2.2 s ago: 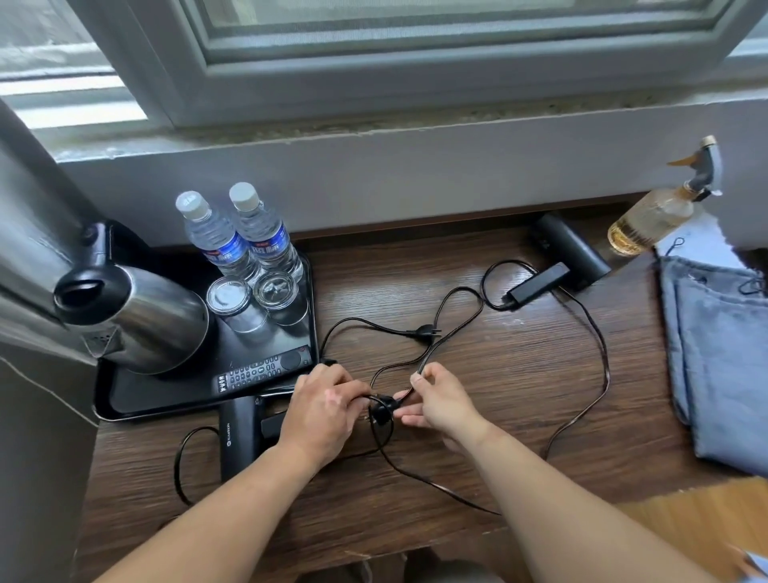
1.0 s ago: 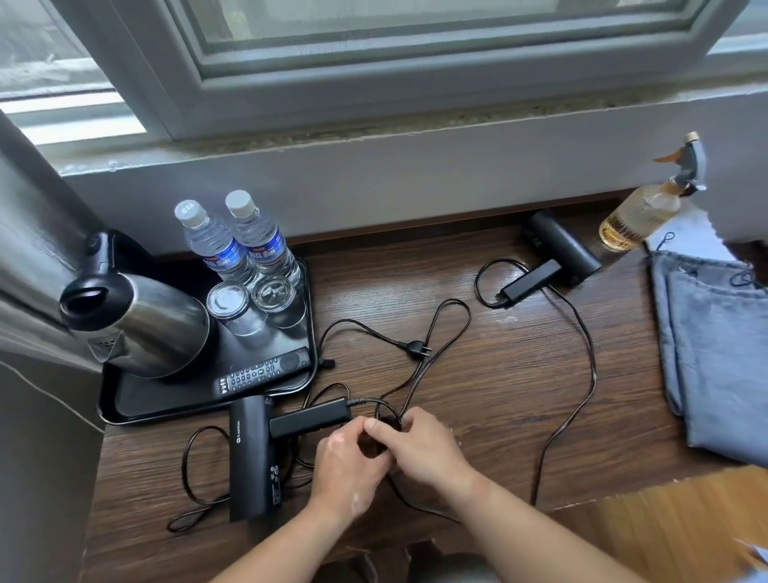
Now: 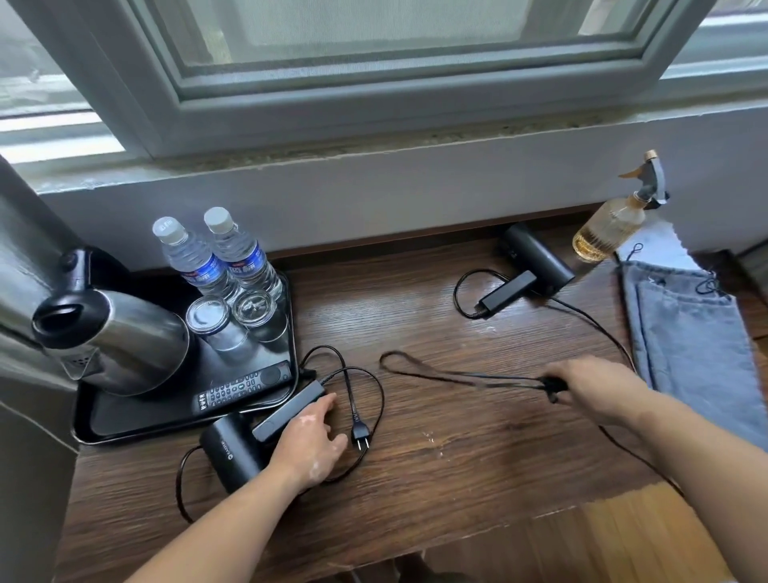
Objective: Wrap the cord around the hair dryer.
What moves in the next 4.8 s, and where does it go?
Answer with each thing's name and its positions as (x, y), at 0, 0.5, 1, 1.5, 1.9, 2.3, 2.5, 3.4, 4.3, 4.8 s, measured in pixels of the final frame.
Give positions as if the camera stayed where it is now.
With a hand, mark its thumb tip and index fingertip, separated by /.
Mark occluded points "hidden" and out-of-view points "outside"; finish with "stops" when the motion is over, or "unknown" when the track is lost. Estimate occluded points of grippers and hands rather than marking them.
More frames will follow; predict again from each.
black folding hair dryer with cord: (238, 452) (257, 448) (257, 448) (257, 448) (257, 448) (240, 463) (232, 463) (197, 372) (282, 399) (221, 375)
left hand: (344, 433)/(335, 388) (360, 462)/(361, 426) (349, 444)/(355, 420) (340, 455)/(346, 434) (235, 460)/(231, 450) (273, 459)/(222, 471) (267, 466)/(233, 466) (224, 376)/(219, 344) (265, 387)/(289, 342) (190, 386)/(211, 346)
right hand: (552, 398)/(552, 393) (517, 326)/(509, 306) (586, 479)/(607, 444) (552, 410)/(555, 410) (536, 374)/(534, 370) (451, 425)/(451, 405) (356, 433)/(349, 394) (299, 355)/(298, 363) (315, 346)/(314, 348) (414, 365)/(409, 361)

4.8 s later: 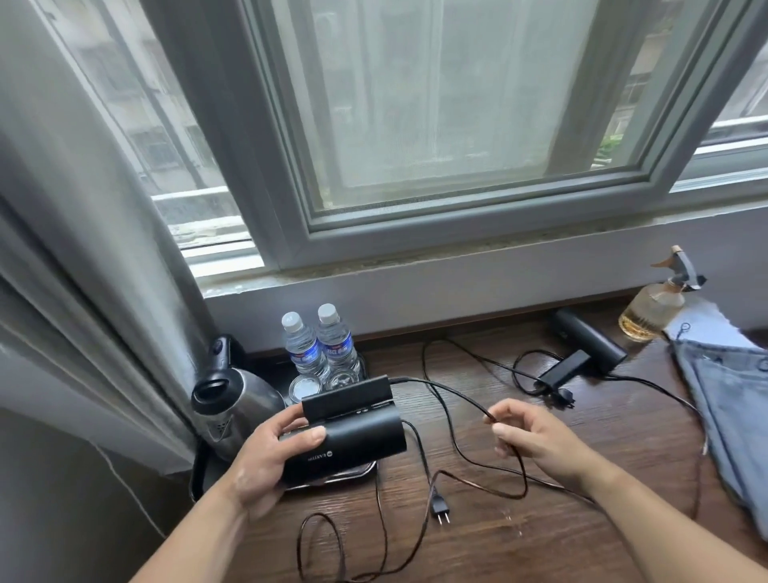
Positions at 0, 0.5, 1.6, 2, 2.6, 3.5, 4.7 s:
black folding hair dryer with cord: (348, 433) (368, 440) (359, 439) (401, 511) (392, 529) (353, 422) (356, 488)
left hand: (329, 440)/(333, 411) (350, 427)/(348, 427) (331, 424)/(329, 426) (367, 466)/(388, 446) (379, 486)/(364, 484) (325, 409)/(329, 414) (324, 459)/(347, 439)
right hand: (493, 433)/(488, 429) (402, 458)/(386, 440) (437, 481)/(450, 492) (433, 461)/(440, 455) (371, 448)/(383, 435) (389, 462)/(385, 445) (439, 444)/(456, 436)

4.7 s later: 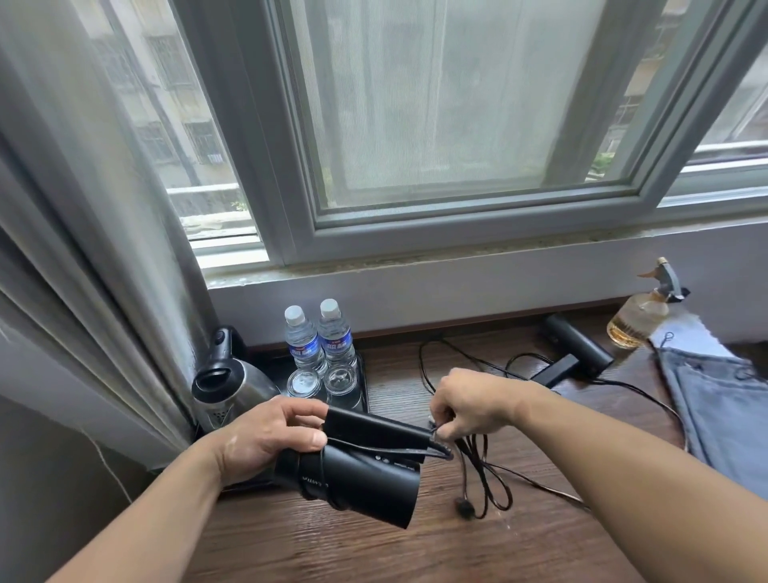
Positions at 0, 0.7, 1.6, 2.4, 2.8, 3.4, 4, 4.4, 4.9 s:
black folding hair dryer with cord: (358, 471) (315, 479) (268, 448) (301, 349) (331, 259) (372, 237) (386, 319) (386, 323) (384, 315)
left hand: (328, 442)/(348, 426) (307, 458)/(311, 449) (255, 441)/(247, 431) (266, 358)/(276, 352) (289, 264)/(315, 256) (327, 235)/(339, 224) (351, 305)/(359, 285) (360, 313)/(370, 287) (350, 307)/(359, 285)
right hand: (435, 435)/(451, 428) (464, 316)/(483, 327) (606, 232)/(608, 254) (520, 506)/(540, 504) (461, 412)/(477, 416) (437, 232)/(436, 205) (484, 161)/(462, 183) (449, 186)/(433, 203) (458, 210)/(467, 230)

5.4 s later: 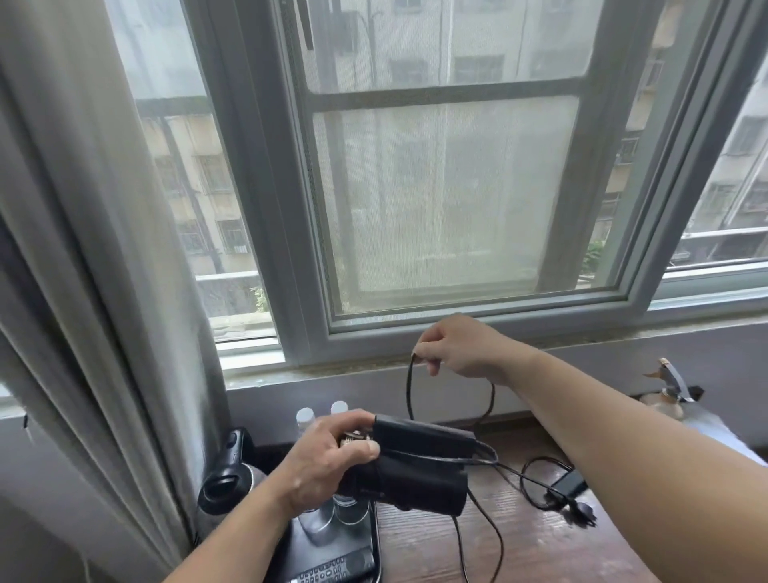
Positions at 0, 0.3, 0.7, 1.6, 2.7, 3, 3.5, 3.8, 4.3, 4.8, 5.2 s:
black folding hair dryer with cord: (406, 471) (364, 416) (381, 399) (407, 541) (382, 443) (388, 452) (387, 518) (370, 559) (365, 461) (382, 436) (380, 442)
left hand: (377, 449)/(394, 438) (349, 399)/(355, 397) (347, 393)/(360, 402) (371, 558)/(371, 499) (351, 438)/(361, 451) (379, 484)/(361, 454) (351, 550)/(372, 472) (333, 580)/(350, 503) (366, 482)/(333, 456) (366, 455)/(355, 444) (378, 475)/(353, 442)
right hand: (419, 348)/(417, 366) (378, 380)/(384, 407) (379, 457)/(384, 490) (447, 469)/(471, 458) (381, 484)/(384, 528) (377, 504)/(398, 553) (448, 497)/(462, 502) (453, 464)/(474, 466) (407, 434)/(392, 432) (366, 501)/(374, 541) (375, 505)/(392, 536)

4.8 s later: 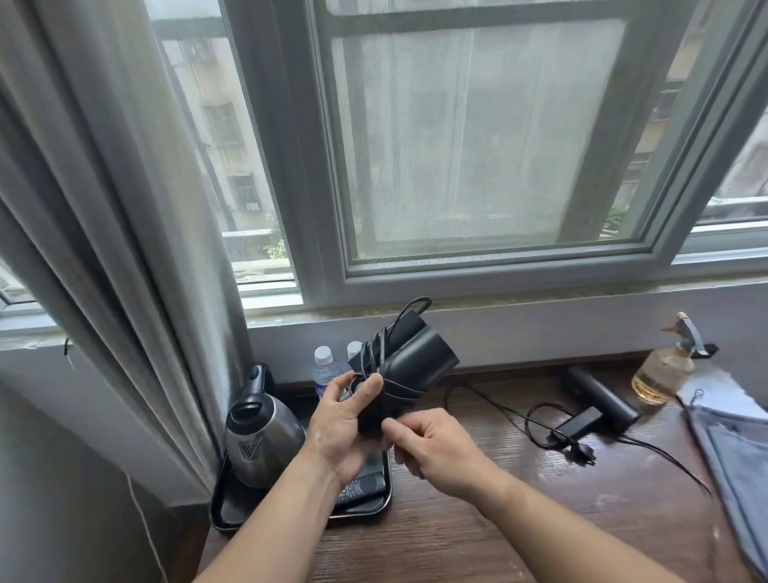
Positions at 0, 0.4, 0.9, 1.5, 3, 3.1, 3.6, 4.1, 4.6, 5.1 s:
black folding hair dryer with cord: (398, 365) (397, 370) (403, 438) (395, 442) (406, 452) (408, 453) (409, 450) (412, 447) stops
left hand: (384, 380)/(372, 374) (395, 396)/(370, 371) (372, 474)/(373, 399) (383, 482)/(371, 410) (387, 487)/(371, 422) (390, 487)/(372, 421) (397, 480)/(377, 421) (403, 480)/(384, 418) (404, 481)/(390, 420) (400, 486)/(381, 420)
right hand: (382, 420)/(389, 454) (391, 424)/(406, 451) (461, 408)/(461, 413) (454, 401)/(440, 397) (466, 430)/(457, 409) (471, 428)/(459, 408) (468, 434)/(454, 420) (447, 441)/(453, 422) (460, 439)/(468, 427) (467, 434)/(476, 423)

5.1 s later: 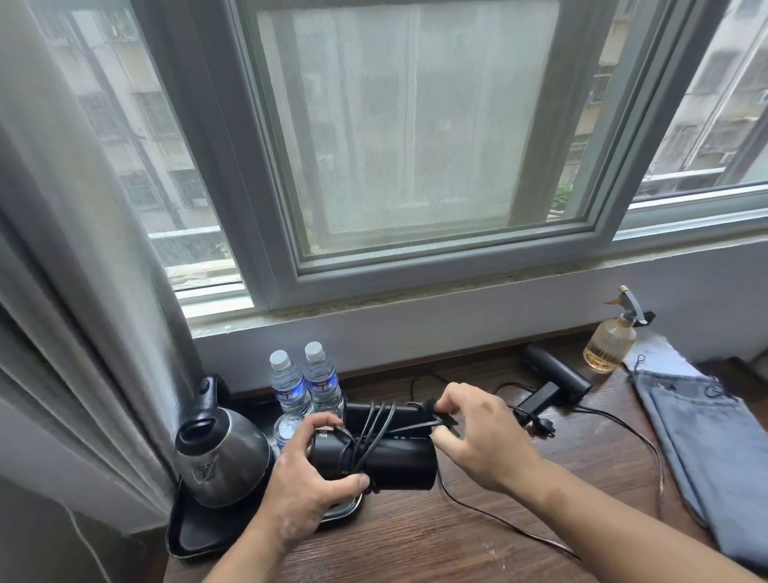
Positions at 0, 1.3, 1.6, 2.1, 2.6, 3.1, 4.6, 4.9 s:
black folding hair dryer with cord: (379, 452) (383, 449) (385, 450) (416, 485) (424, 439) (400, 421) (425, 390) (425, 390)
left hand: (366, 492)/(342, 425) (368, 485)/(341, 422) (373, 488)/(348, 432) (403, 501)/(382, 474) (422, 451)/(390, 439) (380, 418)/(364, 424) (420, 412)/(396, 408) (467, 396)/(444, 374)
right hand: (431, 430)/(439, 418) (436, 415)/(439, 402) (440, 428)/(440, 401) (460, 458)/(451, 436) (495, 433)/(485, 409) (435, 422)/(455, 388) (565, 399)/(580, 380) (569, 404)/(554, 368)

